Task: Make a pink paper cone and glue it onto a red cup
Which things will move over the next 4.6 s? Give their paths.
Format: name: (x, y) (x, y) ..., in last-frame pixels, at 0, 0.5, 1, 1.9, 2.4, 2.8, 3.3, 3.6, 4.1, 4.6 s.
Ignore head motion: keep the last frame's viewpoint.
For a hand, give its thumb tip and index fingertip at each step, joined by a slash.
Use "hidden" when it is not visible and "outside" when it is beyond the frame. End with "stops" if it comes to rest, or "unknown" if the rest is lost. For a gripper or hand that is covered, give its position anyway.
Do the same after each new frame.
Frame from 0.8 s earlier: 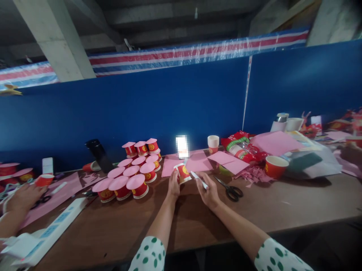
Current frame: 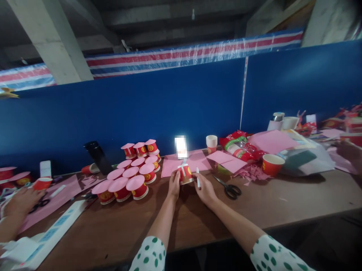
left hand: (180, 172)/(181, 171) (182, 173)/(184, 171) (184, 176)/(183, 172) (191, 183)/(181, 172) (190, 182)/(178, 173) (188, 183)/(179, 173) (191, 183)/(181, 175) (189, 184)/(180, 175) (188, 185)/(181, 175) (192, 188)/(177, 174)

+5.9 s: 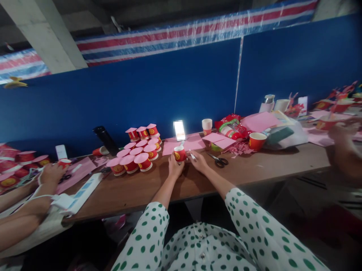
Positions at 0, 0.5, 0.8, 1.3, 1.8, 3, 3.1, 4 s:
red paper cup with gold emblem: (179, 154) (177, 152) (177, 152) (177, 152) (179, 152) hidden hidden (172, 153)
left hand: (184, 161)/(175, 151) (180, 157)/(171, 151) stops
right hand: (190, 157)/(187, 154) (191, 155)/(188, 153) (191, 156)/(188, 152) (190, 156)/(187, 152) (190, 157)/(187, 152) (190, 163)/(182, 155) (190, 164)/(182, 156) (193, 160)/(188, 152)

